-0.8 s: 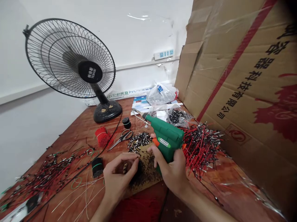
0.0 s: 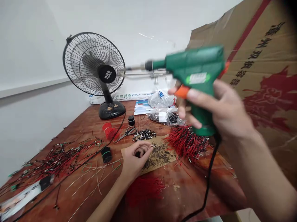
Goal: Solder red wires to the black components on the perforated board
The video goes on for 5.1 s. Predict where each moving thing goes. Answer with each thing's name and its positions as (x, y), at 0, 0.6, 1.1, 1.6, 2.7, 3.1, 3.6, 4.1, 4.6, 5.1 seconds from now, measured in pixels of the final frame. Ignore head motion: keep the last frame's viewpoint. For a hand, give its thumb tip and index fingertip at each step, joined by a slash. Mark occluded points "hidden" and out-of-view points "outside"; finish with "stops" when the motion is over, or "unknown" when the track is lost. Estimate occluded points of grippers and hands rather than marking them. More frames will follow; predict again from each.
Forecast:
green soldering gun: (197, 74) (166, 133) (171, 129) (173, 129) (174, 127) (173, 129) (171, 130) stops
small black and silver component: (154, 146) (159, 147) (164, 142) (166, 142) (167, 141) (165, 141) (164, 142) stops
left hand: (152, 148)/(150, 145) (155, 153)/(151, 148) (141, 170)/(146, 161) (143, 183)/(144, 183) (151, 160)/(151, 147) (161, 146)/(166, 139) (162, 150)/(164, 142) (161, 146)/(158, 144) (160, 146)/(157, 145) (158, 149)/(160, 144)
right hand: (191, 98)/(180, 91) (159, 152)/(161, 140) (165, 144)/(168, 136) (167, 141)/(169, 134) (167, 144)/(168, 134) (165, 145)/(166, 134) (163, 145)/(164, 135) (163, 142)/(163, 134) (162, 145)/(164, 136) (163, 142)/(164, 135)

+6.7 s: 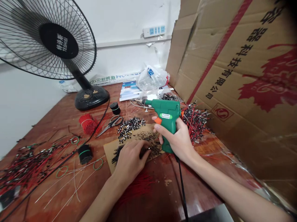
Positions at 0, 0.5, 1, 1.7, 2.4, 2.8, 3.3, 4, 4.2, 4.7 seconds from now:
green soldering gun: (167, 113) (169, 112) (168, 112) (167, 113) (161, 115) (195, 147) (198, 165) (201, 164) stops
left hand: (148, 150)/(148, 147) (128, 151)/(127, 149) (127, 154)/(125, 155) (140, 146)/(140, 149) (148, 151)/(146, 150) (147, 150)/(145, 150) (138, 148)/(138, 150) (143, 152)/(144, 151) stops
right hand: (157, 125)/(158, 118) (160, 122)/(159, 116) (160, 124)/(158, 118) (159, 123)/(158, 117) (161, 121)/(150, 117) (187, 166)/(184, 149) (190, 182)/(186, 167) (192, 182)/(189, 168) (193, 183)/(191, 168) (193, 183)/(187, 173)

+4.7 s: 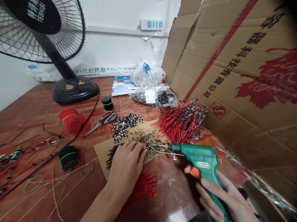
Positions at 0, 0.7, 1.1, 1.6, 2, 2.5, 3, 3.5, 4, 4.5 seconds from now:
green soldering gun: (202, 161) (201, 163) (201, 164) (201, 164) (200, 164) (202, 165) (201, 164) (202, 165) (207, 164) (208, 164)
right hand: (198, 180)/(188, 169) (197, 181)/(188, 170) (196, 183)/(189, 178) (195, 183)/(188, 177) (195, 184)/(191, 183) (197, 186)/(190, 178) (196, 185)/(192, 185) (196, 185)/(189, 176) (201, 185)/(191, 175) (201, 184)/(193, 178)

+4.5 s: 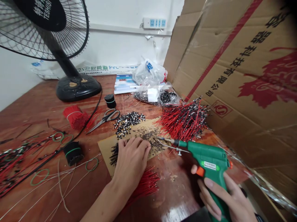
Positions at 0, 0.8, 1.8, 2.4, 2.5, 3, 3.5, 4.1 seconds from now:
green soldering gun: (210, 161) (209, 161) (208, 162) (205, 160) (205, 159) (206, 160) (204, 161) (203, 162)
left hand: (148, 146)/(148, 149) (139, 172)/(139, 174) (148, 157)/(146, 160) (145, 146)/(145, 148) (147, 146)/(145, 148) (147, 146)/(146, 148) (147, 147)/(146, 149) (147, 147)/(147, 150)
right hand: (203, 180)/(194, 174) (203, 181)/(193, 170) (203, 181)/(192, 170) (203, 175)/(191, 169) (203, 176)/(195, 175) (203, 175)/(192, 163) (201, 178)/(191, 166) (200, 177)/(194, 178)

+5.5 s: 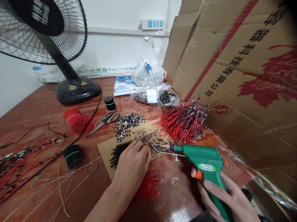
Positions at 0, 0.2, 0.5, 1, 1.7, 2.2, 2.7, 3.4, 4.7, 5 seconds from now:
green soldering gun: (206, 163) hidden hidden hidden (189, 124) (186, 123) (180, 125) (159, 116) (157, 117) (156, 119)
left hand: (147, 149)/(148, 154) (147, 149)/(148, 154) (158, 140)/(159, 141) (147, 113)/(148, 109) (128, 129)/(129, 127) (127, 132)/(127, 132) (130, 133)/(131, 134) (139, 136)/(138, 129) (140, 139)/(145, 133) (137, 138)/(140, 134)

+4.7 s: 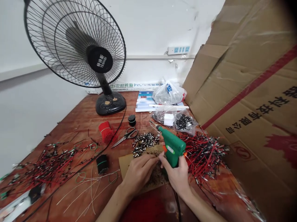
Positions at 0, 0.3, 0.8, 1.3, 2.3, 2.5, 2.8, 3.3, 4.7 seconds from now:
green soldering gun: (172, 146) (171, 147) (175, 147) (179, 147) (180, 146) (181, 146) (181, 148) (182, 146) (186, 148)
left hand: (154, 164)/(160, 160) (152, 162)/(155, 160) (155, 163)/(156, 161) (156, 166)/(155, 169) (157, 169)/(158, 169) (158, 171)/(160, 168) (158, 171)/(161, 167) (160, 171)/(161, 169) (159, 173)/(164, 169)
right hand: (161, 158)/(165, 154) (160, 161)/(163, 156) (163, 159)/(165, 156) (167, 157)/(165, 156) (168, 156)/(168, 159) (169, 156)/(170, 156) (169, 156)/(170, 158) (171, 154)/(172, 149) (174, 155)/(173, 153)

